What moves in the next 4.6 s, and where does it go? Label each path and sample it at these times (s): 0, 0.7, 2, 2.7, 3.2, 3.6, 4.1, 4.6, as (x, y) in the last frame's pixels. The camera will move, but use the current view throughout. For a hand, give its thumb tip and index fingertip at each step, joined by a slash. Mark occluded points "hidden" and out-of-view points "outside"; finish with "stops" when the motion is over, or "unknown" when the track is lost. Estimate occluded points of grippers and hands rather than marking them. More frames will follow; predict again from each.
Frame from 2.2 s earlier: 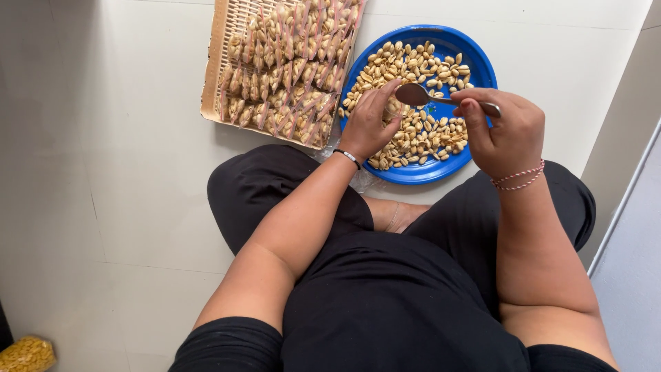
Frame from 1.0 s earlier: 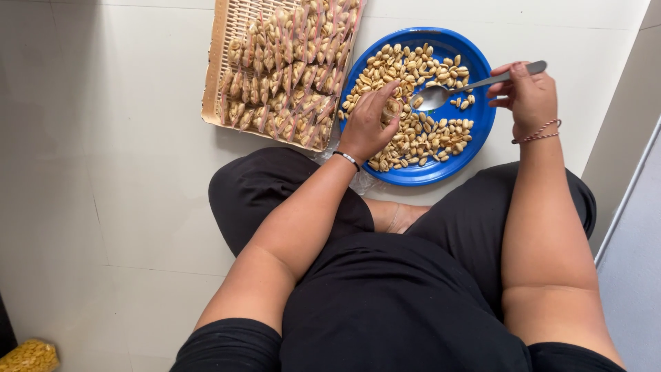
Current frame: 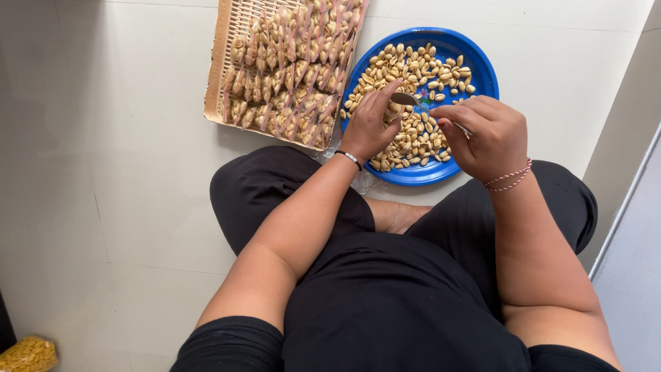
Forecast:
metal spoon: (432, 110) (477, 107) (476, 100) stops
small clear zip bag: (395, 107) (395, 112) (413, 115) (418, 110) (420, 111) (413, 106) (416, 97) (418, 107)
left hand: (395, 120)/(399, 80) (395, 113)/(396, 111) (407, 110)/(409, 101) (414, 108)/(414, 104) (417, 109)/(417, 112) (406, 98)/(408, 101) (412, 104)/(410, 73) (416, 115)/(411, 101)
right hand: (443, 117)/(435, 115) (509, 90)/(493, 98) (432, 115)/(432, 113) (427, 113)/(430, 109) (426, 112)/(425, 115) (423, 112)/(425, 112) (434, 98)/(443, 86) (418, 122)/(426, 106)

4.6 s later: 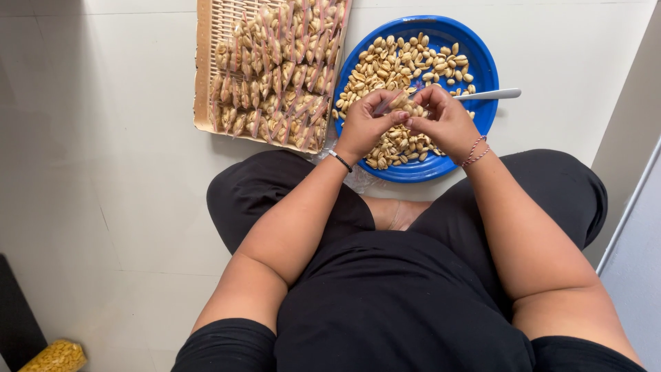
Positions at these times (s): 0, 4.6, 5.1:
right hand: (409, 120)/(417, 103) (424, 132)/(423, 131) (413, 123)/(412, 118)

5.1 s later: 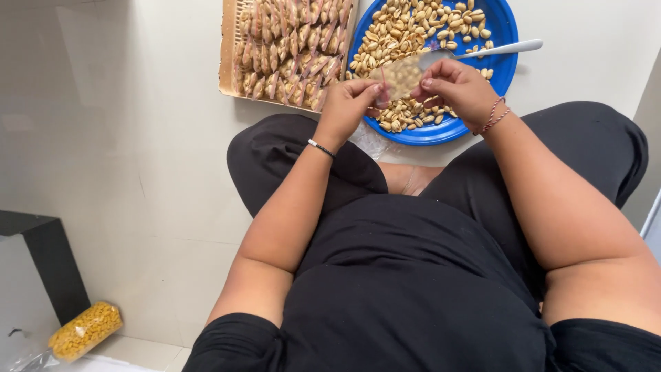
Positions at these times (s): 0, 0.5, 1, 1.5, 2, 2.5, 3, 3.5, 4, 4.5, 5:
metal spoon: (480, 53) (480, 53) (480, 53) (480, 53) (480, 53) (480, 53) (480, 53) (480, 53) (492, 42) (497, 16) (482, 29)
small clear zip bag: (400, 79) (393, 87) (394, 94) (395, 90) (398, 94) (393, 96) (393, 97) (394, 91) (389, 89) (384, 81) (385, 84)
left hand: (377, 88)/(385, 88) (394, 90)/(387, 97) (391, 94)/(396, 95) (395, 93)/(394, 101) (392, 98)/(391, 104) (386, 100)/(381, 110) (401, 112)/(408, 70) (398, 105)/(400, 73) (394, 101)/(395, 75) (392, 94)/(390, 67) (392, 96)/(390, 68)
right hand: (426, 81)/(425, 76) (394, 102)/(403, 90) (398, 100)/(397, 92) (393, 109)/(405, 93) (410, 95)/(406, 97) (409, 101)/(401, 102) (407, 101)/(412, 99) (431, 74)/(433, 56) (533, 31)/(546, 29) outside/(521, 6) (501, 15)/(490, 20)

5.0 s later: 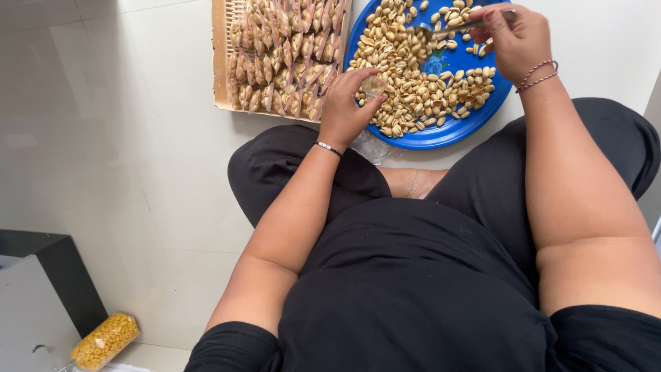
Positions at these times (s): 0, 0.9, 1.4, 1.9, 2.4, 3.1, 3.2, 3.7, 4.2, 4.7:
metal spoon: (467, 26) (472, 41) (457, 47) (460, 40) (437, 56) (435, 60) (437, 59) (429, 67) (421, 77) (412, 83)
small clear zip bag: (372, 88) (373, 89) (372, 88) (370, 87) (376, 95) stops
left hand: (380, 100)/(376, 72) (379, 102)/(378, 75) (376, 102)/(375, 73) (375, 97)/(370, 73) (380, 106)/(375, 81) (388, 110)/(380, 82) stops
right hand: (483, 11)/(473, 16) (504, 10)/(489, 24) (489, 14)/(471, 31) (497, 6)/(478, 21) (455, 30)/(447, 43) (452, 33)/(449, 43) (453, 33)/(450, 43) (441, 47)/(443, 53) (433, 60)/(435, 64) (424, 71)/(428, 73)

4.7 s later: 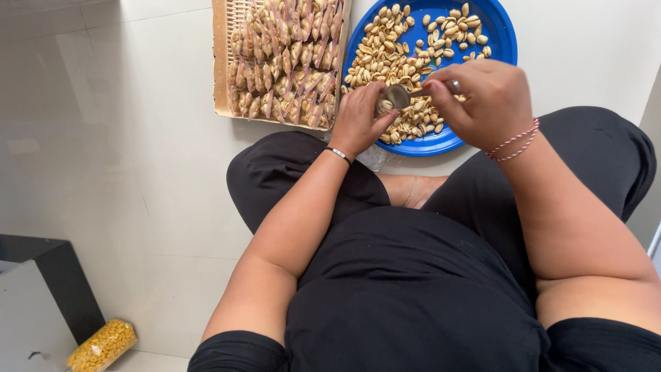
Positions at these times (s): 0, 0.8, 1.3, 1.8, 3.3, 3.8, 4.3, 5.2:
metal spoon: (421, 92) (457, 66) (471, 64) (483, 49) (428, 90) (474, 49) (482, 45) (485, 44)
right hand: (431, 79)/(435, 81) (478, 44)/(476, 47) (497, 32)/(488, 45) (526, 10)/(505, 27) (443, 78)/(442, 78) (505, 20)/(497, 32) (530, 7)/(510, 21) (524, 10)/(509, 24)

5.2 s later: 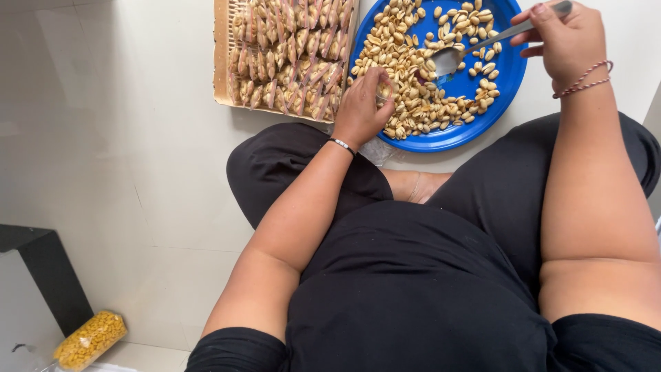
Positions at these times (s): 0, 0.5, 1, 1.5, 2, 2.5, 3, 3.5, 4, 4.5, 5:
metal spoon: (494, 38) (494, 35) (440, 73) (448, 60) (499, 57) (502, 52) stops
small clear zip bag: (383, 92) (384, 93) (383, 93) (382, 89) (388, 93) (385, 85) (394, 91) stops
left hand: (388, 101)/(385, 76) (388, 101)/(385, 77) (388, 98)/(382, 72) (397, 100)/(384, 74) (388, 88)/(389, 86) (383, 73)/(388, 74) (390, 94)/(391, 80) (387, 89)/(393, 85) (386, 91)/(389, 88) (387, 91)/(389, 90) (384, 88)/(389, 83)
right hand: (536, 3)/(519, 18) outside/(522, 14) (459, 63)/(455, 64) (484, 41)/(475, 45) (542, 26)/(529, 39) (501, 28)/(506, 16) (397, 94)/(401, 87) (400, 94)/(404, 93) (404, 96)/(406, 92) (408, 86)/(413, 77) (411, 94)/(412, 93)

